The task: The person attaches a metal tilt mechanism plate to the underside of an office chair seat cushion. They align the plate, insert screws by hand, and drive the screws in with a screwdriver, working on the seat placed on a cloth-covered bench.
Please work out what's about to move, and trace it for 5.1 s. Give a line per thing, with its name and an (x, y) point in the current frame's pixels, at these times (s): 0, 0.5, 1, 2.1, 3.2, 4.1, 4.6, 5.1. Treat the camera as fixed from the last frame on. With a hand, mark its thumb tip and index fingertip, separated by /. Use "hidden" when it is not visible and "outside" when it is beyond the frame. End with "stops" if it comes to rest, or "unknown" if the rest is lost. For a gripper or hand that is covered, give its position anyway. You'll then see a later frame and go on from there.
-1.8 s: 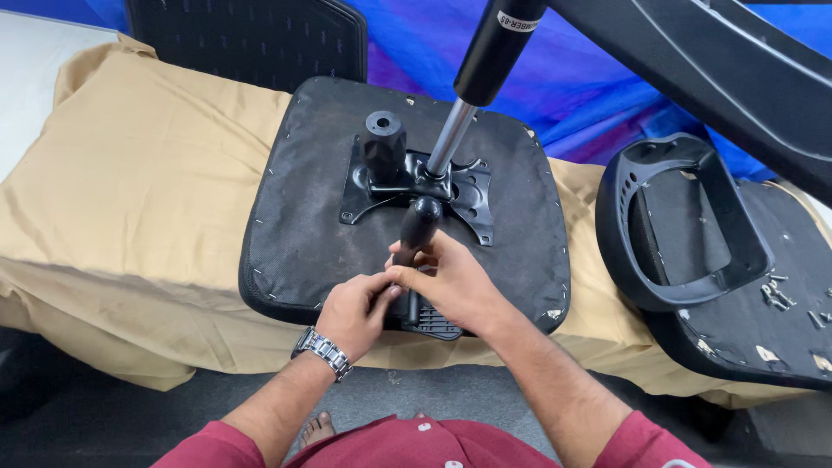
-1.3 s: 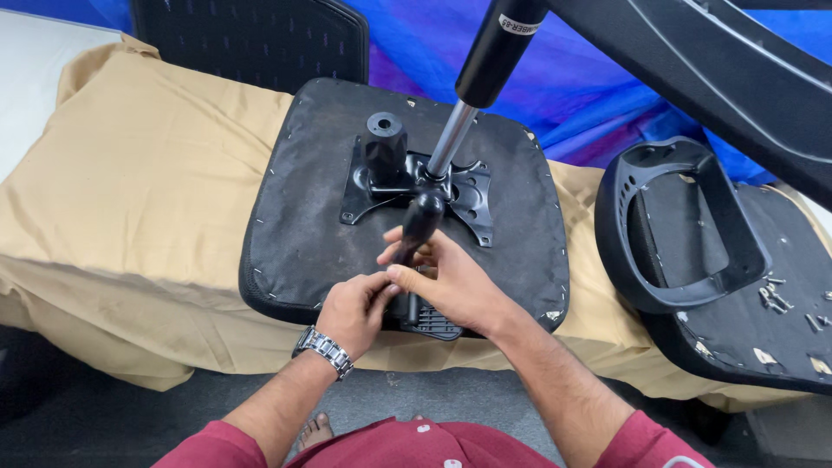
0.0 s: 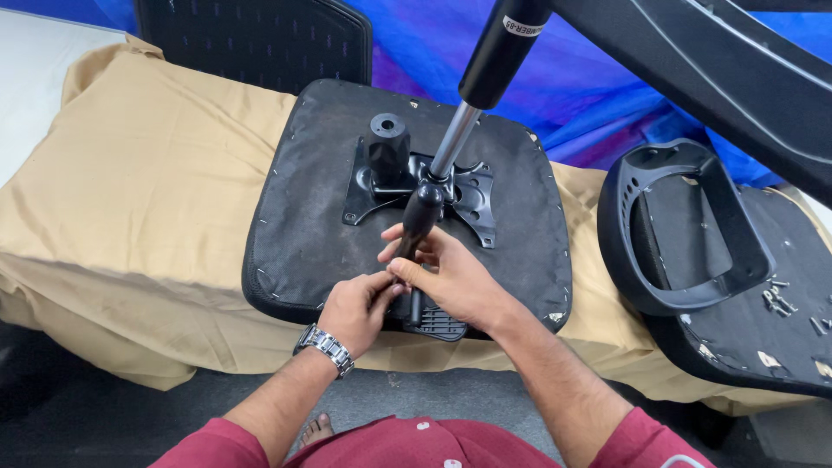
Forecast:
black-handled screwdriver: (417, 224) (431, 230) (424, 226) (408, 231) (417, 222) (401, 229) (400, 225) (423, 224)
right hand: (391, 269)/(386, 243) (397, 265)/(408, 258) (394, 266)/(389, 254) (391, 273)/(404, 247) (387, 266)/(385, 244) (382, 270)/(394, 244) (383, 269)/(380, 247) (384, 267)/(394, 252)

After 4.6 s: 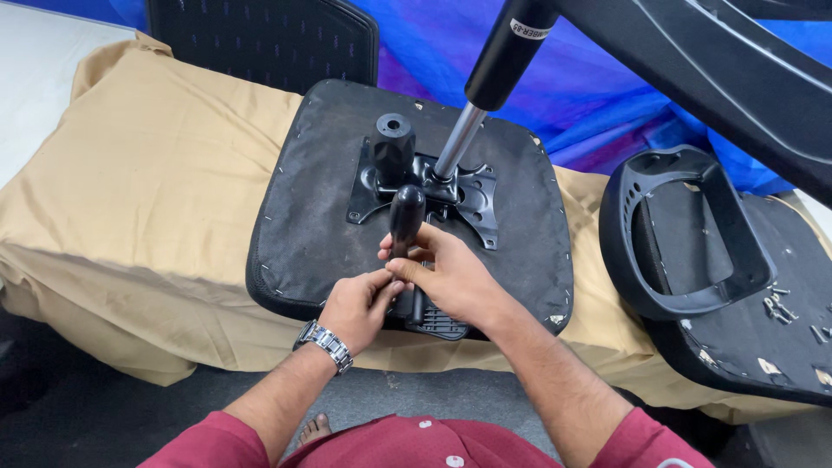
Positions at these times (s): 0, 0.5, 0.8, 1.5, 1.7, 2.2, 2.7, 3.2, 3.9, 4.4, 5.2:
black-handled screwdriver: (404, 225) (426, 225) (419, 221) (429, 231) (413, 224) (409, 234) (411, 232) (415, 226) (420, 224) (415, 225) (429, 229)
right hand: (386, 269)/(384, 247) (387, 267)/(397, 252) (395, 263)/(407, 234) (391, 265)/(405, 250) (390, 264)/(388, 247) (382, 273)/(392, 253) (389, 271)/(388, 255) (392, 268)/(400, 240) (388, 265)/(396, 242) (390, 267)/(391, 254) (392, 262)/(407, 249)

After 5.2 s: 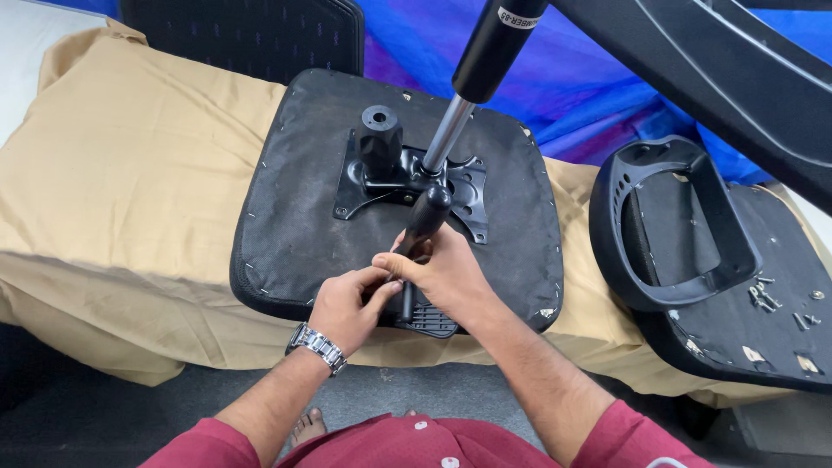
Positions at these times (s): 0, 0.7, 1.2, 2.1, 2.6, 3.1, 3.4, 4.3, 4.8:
black-handled screwdriver: (422, 224) (395, 226) (393, 225) (403, 226) (401, 218) (416, 224) (409, 225) (396, 226) (411, 217)
right hand: (385, 259)/(400, 245) (376, 263)/(387, 243) (379, 267)/(370, 243) (384, 270)/(392, 241) (392, 266)/(382, 245) (385, 262)/(402, 241) (387, 263)/(392, 242) (381, 269)/(373, 236) (386, 261)/(399, 238)

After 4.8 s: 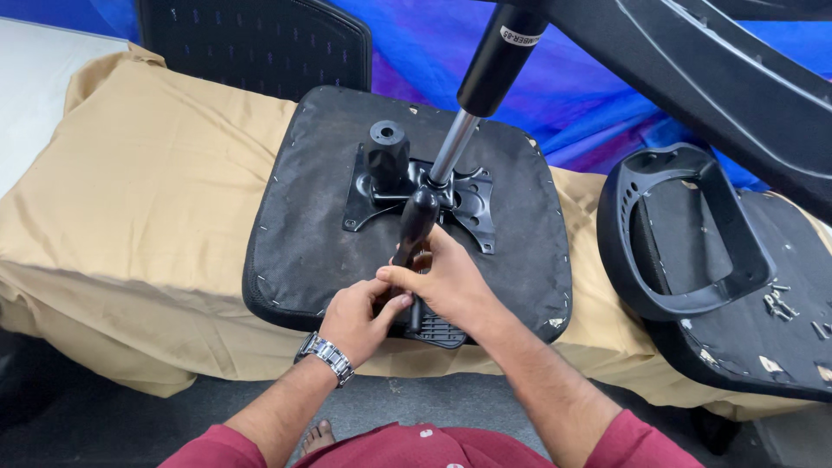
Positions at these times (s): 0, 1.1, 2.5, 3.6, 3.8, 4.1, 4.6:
black-handled screwdriver: (415, 227) (396, 237) (495, 244) (497, 241) (506, 237) (507, 238) (498, 265)
left hand: (405, 299)/(398, 295) (398, 292)/(398, 290) (351, 240)/(347, 227) (349, 241)/(347, 226) (349, 241)/(347, 226) (348, 241)/(346, 226) (358, 260)/(359, 238)
right hand: (391, 271)/(403, 249) (383, 278)/(399, 258) (484, 255)/(506, 249) (484, 254)/(503, 249) (490, 254)/(495, 250) (495, 256)/(504, 251) (493, 278)/(509, 259)

